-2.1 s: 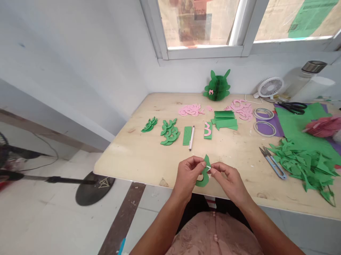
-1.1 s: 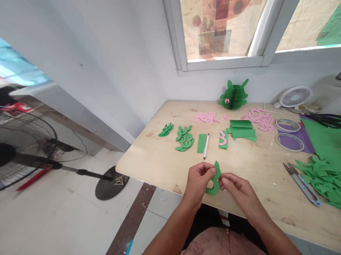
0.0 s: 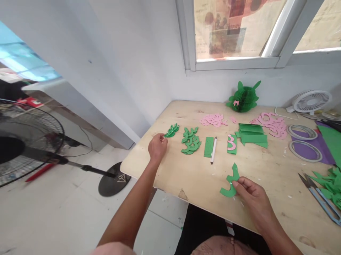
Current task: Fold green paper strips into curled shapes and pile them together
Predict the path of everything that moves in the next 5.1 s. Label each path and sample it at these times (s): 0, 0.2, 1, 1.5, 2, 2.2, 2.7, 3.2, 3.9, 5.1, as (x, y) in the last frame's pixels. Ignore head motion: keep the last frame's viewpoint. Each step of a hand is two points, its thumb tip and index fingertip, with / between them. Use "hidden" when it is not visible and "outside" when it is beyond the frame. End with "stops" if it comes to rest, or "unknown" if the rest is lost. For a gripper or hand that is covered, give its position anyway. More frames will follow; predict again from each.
green wavy paper cutout: (232, 182) (234, 184) (234, 183) (240, 181) (244, 182) (242, 183) (243, 180) (242, 179) (238, 181) (238, 184)
green wavy paper cutout with tape strips: hidden (170, 131) (185, 145) (235, 182) (238, 184) (239, 186) (238, 177) (236, 177) (237, 181) (236, 186)
left hand: (165, 140)/(165, 136) (167, 134)/(166, 131) (180, 152)/(180, 151) (225, 187)/(229, 184) (230, 200)/(233, 185) (229, 183)/(230, 178) (236, 184)/(237, 180) (238, 186)/(239, 183) (236, 184)/(235, 186) (237, 181)/(237, 183)
right hand: (232, 182)/(235, 191) (235, 184)/(236, 193) (233, 182)/(237, 192) (238, 183)/(239, 188) (240, 186)/(240, 188) (239, 187)/(238, 190) (238, 185)/(238, 192) (238, 186)/(242, 195) (236, 185)/(237, 193) (237, 188)/(235, 193)

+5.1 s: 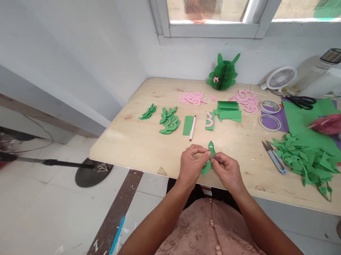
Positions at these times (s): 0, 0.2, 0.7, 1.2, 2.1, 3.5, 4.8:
green wavy paper cutout with tape strips: (209, 157) (209, 157) (208, 158) (208, 158) (208, 158) (204, 159) (207, 166)
left hand: (211, 153)/(211, 155) (210, 152)/(210, 155) (213, 153)/(208, 155) (212, 152)/(208, 155) (212, 153)/(208, 154) (208, 151)/(205, 154) (213, 159)/(208, 163)
right hand: (210, 159)/(209, 164) (210, 160)/(209, 165) (209, 160)/(208, 166) (209, 161)/(208, 165) (209, 161)/(208, 166) (211, 161)/(208, 166) (218, 153)/(217, 155)

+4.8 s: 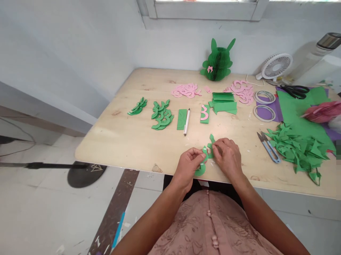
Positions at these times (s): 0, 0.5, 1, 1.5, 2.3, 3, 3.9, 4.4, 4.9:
green wavy paper cutout with tape strips: (203, 161) (200, 161) (207, 161) (214, 154) (210, 148) stops
left hand: (209, 154)/(204, 158) (205, 153)/(200, 157) (213, 156)/(208, 159) (208, 166)/(205, 158) (201, 161)/(205, 157) stops
right hand: (214, 146)/(213, 148) (214, 147)/(213, 149) (210, 153)/(209, 156) (217, 143)/(218, 147) (212, 140)/(214, 143) stops

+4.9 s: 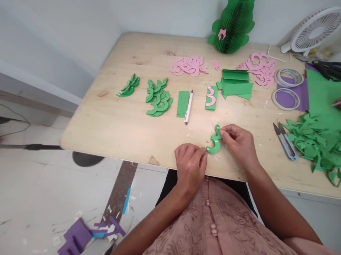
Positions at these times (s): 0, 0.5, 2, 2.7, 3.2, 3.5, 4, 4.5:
left hand: (204, 154)/(207, 151) (205, 153)/(207, 151) (208, 166)/(213, 157) (208, 166)/(211, 157) stops

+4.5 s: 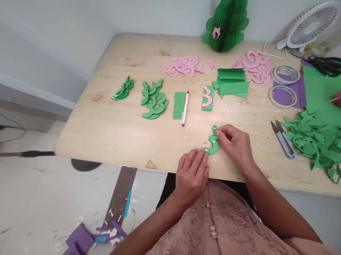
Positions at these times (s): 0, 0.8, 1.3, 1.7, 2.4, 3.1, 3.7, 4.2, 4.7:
left hand: (206, 168)/(209, 156) (207, 167)/(209, 154) (216, 162)/(215, 148) (218, 163)/(215, 148) (219, 163)/(215, 149) (216, 162)/(216, 145) stops
right hand: (217, 132)/(216, 134) (217, 132)/(216, 134) (217, 132)/(216, 135) (217, 132)/(216, 134) (218, 131)/(217, 132) (220, 137)/(214, 134) (220, 141)/(213, 142) stops

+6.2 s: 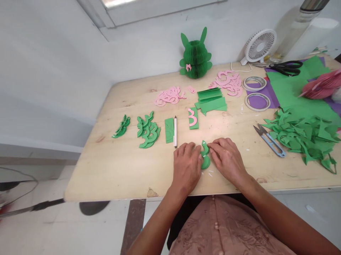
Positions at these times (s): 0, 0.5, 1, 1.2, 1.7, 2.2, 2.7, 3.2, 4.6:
left hand: (199, 156)/(202, 149) (198, 157)/(203, 148) (198, 157)/(202, 148) (204, 159)/(206, 146) (207, 161)/(206, 148) (207, 161)/(206, 148) (202, 160)/(203, 148) (203, 159)/(203, 149) (209, 163)/(208, 150)

